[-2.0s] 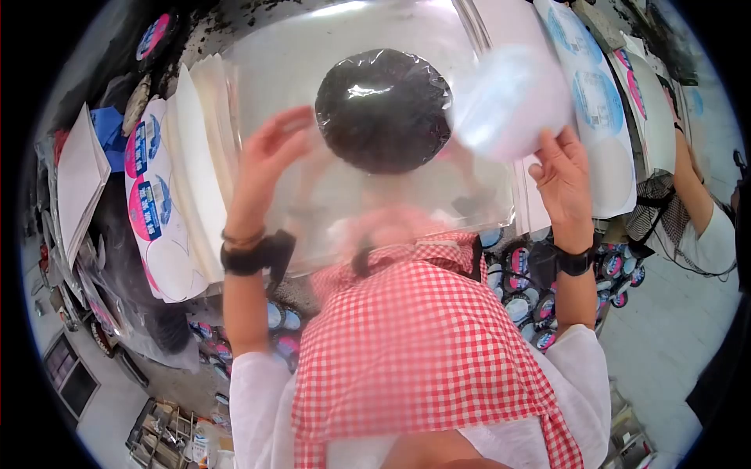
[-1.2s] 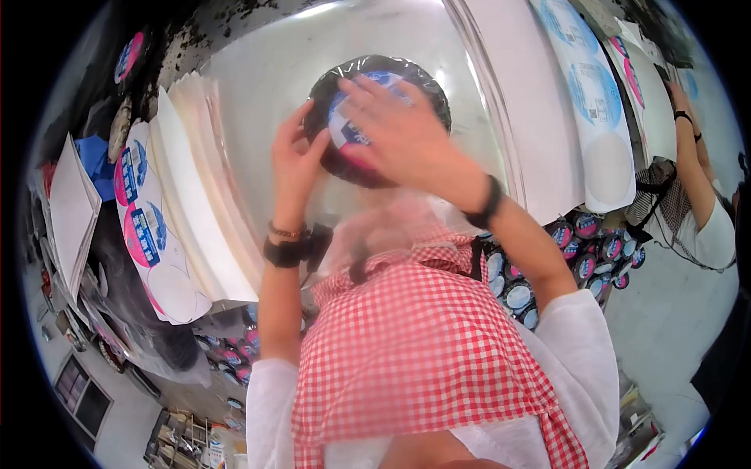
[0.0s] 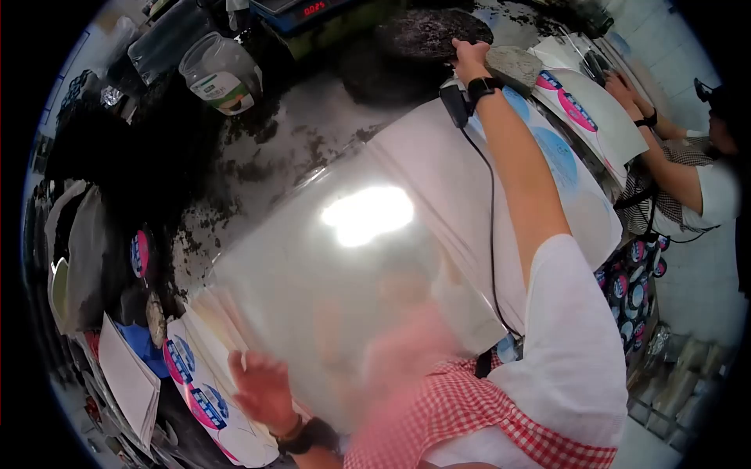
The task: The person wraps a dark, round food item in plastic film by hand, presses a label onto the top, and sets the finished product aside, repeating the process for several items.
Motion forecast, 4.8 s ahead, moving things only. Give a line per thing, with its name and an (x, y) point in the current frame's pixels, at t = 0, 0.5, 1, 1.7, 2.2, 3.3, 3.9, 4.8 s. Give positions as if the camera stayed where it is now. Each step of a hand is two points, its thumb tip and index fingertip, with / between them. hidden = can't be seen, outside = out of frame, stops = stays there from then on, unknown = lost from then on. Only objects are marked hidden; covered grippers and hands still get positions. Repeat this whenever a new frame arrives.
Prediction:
dark round seaweed cake: (434, 34) (361, 326) (339, 318) (339, 322) (337, 320) (319, 305) (319, 309) (330, 316)
clear plastic film sheet: (346, 293) (346, 293) (346, 293) (358, 315) (352, 300) (335, 263) (331, 274) (343, 295)
left hand: (235, 397)/(231, 342) (315, 339)/(296, 322) (307, 333)/(278, 330) (356, 407)/(350, 406) (359, 352)/(332, 349) (341, 321)/(331, 302) (329, 320)/(319, 309) (328, 304)/(317, 281)
right hand: (448, 41)/(473, 41) (405, 317)/(405, 283) (351, 345)/(330, 325) (353, 339)/(336, 321) (367, 332)/(371, 323) (343, 307)/(339, 285) (332, 310)/(310, 277) (340, 328)/(318, 300)

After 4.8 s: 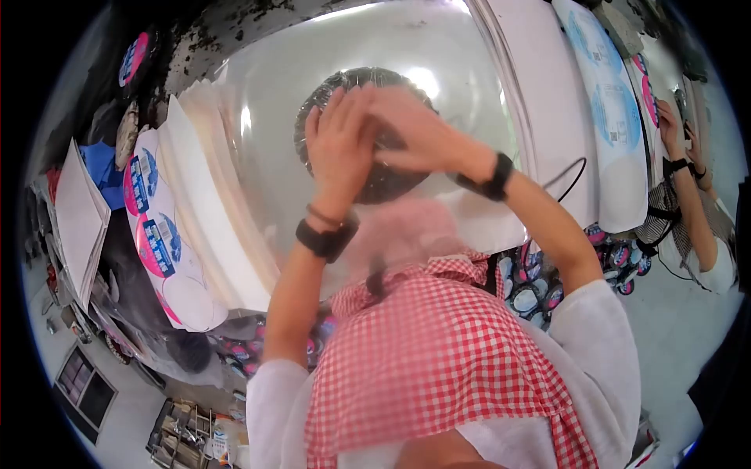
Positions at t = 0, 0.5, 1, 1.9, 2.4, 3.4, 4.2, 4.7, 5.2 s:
clear plastic film sheet: (368, 132) (379, 137) (383, 139) (366, 145) (372, 140) (367, 146) (380, 127) (380, 128) (379, 122)
light blue round label: (615, 115) (615, 115) (617, 113) (374, 130) (370, 148) (370, 147) hidden hidden hidden
pink and blue round label: (158, 244) (158, 244) (158, 244) (158, 244) (158, 244) (158, 244) (158, 243) (157, 234) (278, 145)
left hand: (369, 121)/(369, 87) (399, 137)/(397, 112) (389, 128)/(393, 114) (390, 137)/(374, 112) (373, 138)/(349, 114) (271, 157)/(281, 124) (182, 236)/(171, 237) (146, 257)/(149, 252) (319, 212)/(308, 180)
right hand: (378, 152)/(363, 109) (396, 159)/(408, 104) (595, 124)/(602, 120) (411, 170)/(396, 139) (366, 132)/(362, 90) (332, 204)/(317, 159) (370, 165)/(361, 118) (382, 161)/(374, 111) (426, 138)/(441, 94)

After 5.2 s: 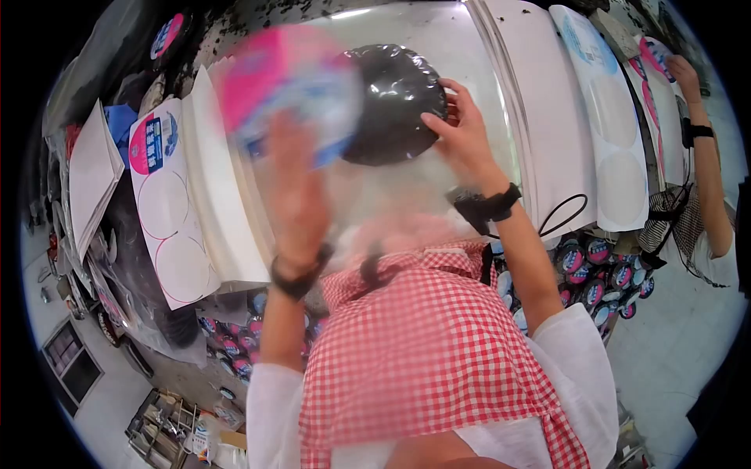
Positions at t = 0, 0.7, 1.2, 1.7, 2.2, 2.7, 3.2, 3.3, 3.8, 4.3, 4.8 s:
dark round seaweed cake: (383, 104) (364, 95) hidden hidden hidden hidden hidden hidden hidden hidden hidden
clear plastic film sheet: (383, 104) (364, 95) hidden hidden hidden hidden hidden hidden hidden hidden hidden
pink and blue round label: (290, 96) (360, 90) hidden hidden hidden hidden hidden hidden hidden hidden hidden
dark round seaweed cake: hidden outside outside (404, 67) (379, 122) (369, 121) (375, 110) (376, 113) (379, 105) (384, 100) (384, 97)
clear plastic film sheet: hidden hidden (378, 129) (378, 129) (378, 129) (378, 129) (382, 126) (379, 124) (373, 112) (380, 109) (382, 101)
left hand: (317, 160)/(311, 123) (313, 100)/(306, 77) (120, 255)/(124, 140) (292, 96)/(305, 75) (342, 126)/(310, 103) (329, 242)/(337, 220) (328, 229)/(334, 220) (319, 196)/(322, 186) (397, 132)/(370, 101) (394, 127)/(381, 101) (380, 103)/(373, 82)
right hand: (424, 117)/(439, 80) (425, 108)/(433, 71) outside (439, 57)/(428, 41) (415, 105)/(430, 77) (364, 159)/(353, 121) (370, 148)/(359, 125) (375, 158)/(367, 134) (398, 146)/(408, 120) (383, 130)/(383, 101) (394, 114)/(404, 92)

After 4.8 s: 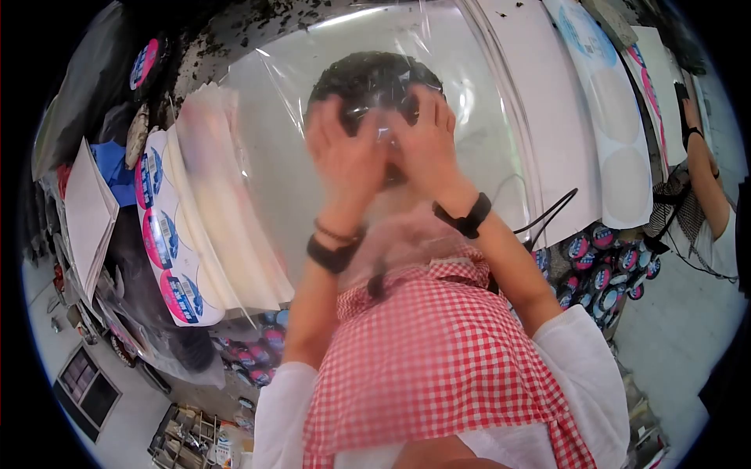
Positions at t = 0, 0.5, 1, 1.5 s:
clear plastic film sheet: (374, 111) (375, 111) (375, 121) (369, 130)
left hand: (373, 123)/(363, 102) (373, 124)/(359, 104) (386, 135)/(365, 105) (371, 103)/(382, 72)
right hand: (390, 132)/(398, 108) (372, 129)/(383, 84) (376, 118)/(375, 91) (399, 126)/(401, 81)

